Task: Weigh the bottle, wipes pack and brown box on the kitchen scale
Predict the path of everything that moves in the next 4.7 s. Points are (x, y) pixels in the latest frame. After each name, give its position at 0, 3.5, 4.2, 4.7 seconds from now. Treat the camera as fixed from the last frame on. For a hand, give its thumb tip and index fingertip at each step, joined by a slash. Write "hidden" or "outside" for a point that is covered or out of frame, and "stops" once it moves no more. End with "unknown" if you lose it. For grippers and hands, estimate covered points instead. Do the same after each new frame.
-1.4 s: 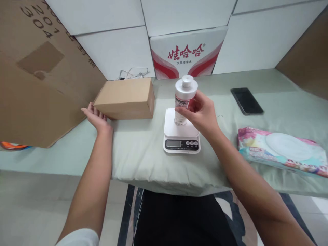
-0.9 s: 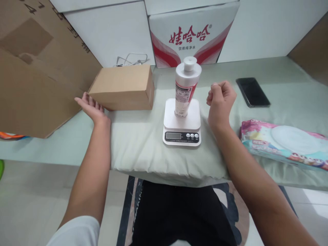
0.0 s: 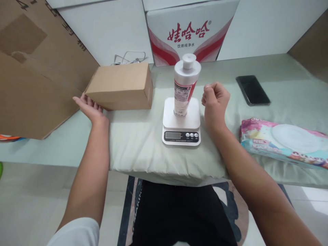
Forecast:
colorful wet wipes pack: (286, 143) (224, 106) (182, 104) (182, 104)
left hand: (67, 97)/(87, 90) (200, 129)/(199, 85) (165, 123)/(160, 88) (162, 123)/(157, 88)
right hand: (205, 80)/(209, 98) (244, 106)/(247, 87) (197, 107)/(203, 87) (196, 117)/(202, 85)

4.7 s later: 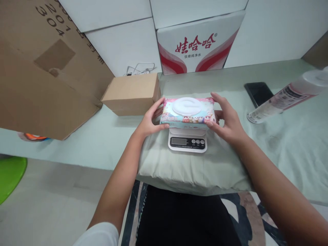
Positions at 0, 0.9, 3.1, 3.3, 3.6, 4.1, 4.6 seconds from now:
colorful wet wipes pack: (188, 112) (187, 112) (298, 146) stops
small brown cardboard box: (132, 94) (132, 94) (135, 95) (135, 94) (159, 79) (196, 101) (196, 102)
left hand: (169, 129)/(165, 96) (171, 129)/(166, 95) (94, 98)/(111, 95) (96, 97)/(108, 93) (112, 105)/(125, 99) (149, 118)/(155, 107) (154, 120)/(159, 112)
right hand: (202, 125)/(208, 94) (198, 131)/(206, 94) (156, 106)/(158, 81) unknown

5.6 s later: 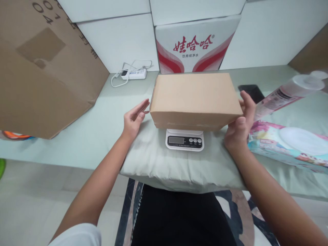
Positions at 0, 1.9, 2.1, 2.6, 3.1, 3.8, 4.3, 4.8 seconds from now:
white bottle with red label: (284, 96) (284, 96) (285, 97) (256, 71) (191, 91) (190, 92) (192, 92) (266, 85)
left hand: (144, 113)/(147, 101) (129, 118)/(121, 103) (190, 180)/(192, 176) (212, 231)/(210, 225) (235, 205)/(231, 207) (228, 197)/(226, 200) stops
right hand: (238, 119)/(240, 92) (282, 100)/(298, 91) (264, 101)/(273, 101) (225, 86)/(240, 78) (182, 100)/(189, 92) (198, 99)/(194, 84) (183, 107)/(190, 92) (246, 95)/(267, 92)

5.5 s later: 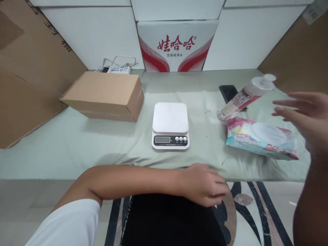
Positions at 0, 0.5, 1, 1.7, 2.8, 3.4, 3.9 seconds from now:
colorful wet wipes pack: (261, 138) (260, 139) (253, 133) (173, 110) (172, 110) (221, 124) (255, 139)
left hand: (222, 195)/(219, 192) (238, 145)/(245, 115) (226, 147)/(229, 104) (159, 125)/(151, 92) (156, 124)/(151, 95) (201, 146)/(197, 101) (244, 155)/(244, 119)
right hand: (268, 112)/(278, 99) (284, 136)/(279, 125) (268, 141)/(271, 111) (177, 122)/(187, 94) (185, 129)/(190, 95) (241, 142)/(258, 113) (265, 145)/(285, 128)

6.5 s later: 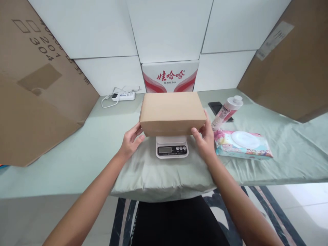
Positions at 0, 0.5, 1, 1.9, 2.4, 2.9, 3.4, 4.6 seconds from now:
white bottle with red label: (226, 113) (226, 113) (226, 113) (224, 112) (178, 108) (173, 111) (172, 112) (224, 109)
small brown cardboard box: (172, 113) (163, 97) stops
left hand: (144, 135)/(145, 120) (142, 100)/(145, 96) unknown

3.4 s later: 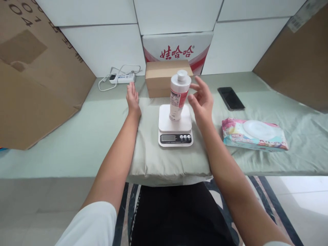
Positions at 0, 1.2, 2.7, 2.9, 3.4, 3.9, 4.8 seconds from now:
white bottle with red label: (179, 96) (239, 94) (241, 94) stops
colorful wet wipes pack: (254, 135) (254, 135) (250, 132) (224, 114) (177, 106) (174, 110) (174, 111)
left hand: (125, 85)/(131, 79) (125, 84)/(135, 81) (225, 145)/(235, 113) (196, 130)/(203, 96) (160, 122)/(156, 94) (158, 123)/(156, 95) (141, 107)/(144, 90)
right hand: (189, 94)/(193, 77) (230, 99)/(241, 88) (262, 143)/(269, 120) (238, 129)/(244, 100) (187, 118)/(193, 94) (184, 121)/(190, 100) (197, 112)/(197, 95)

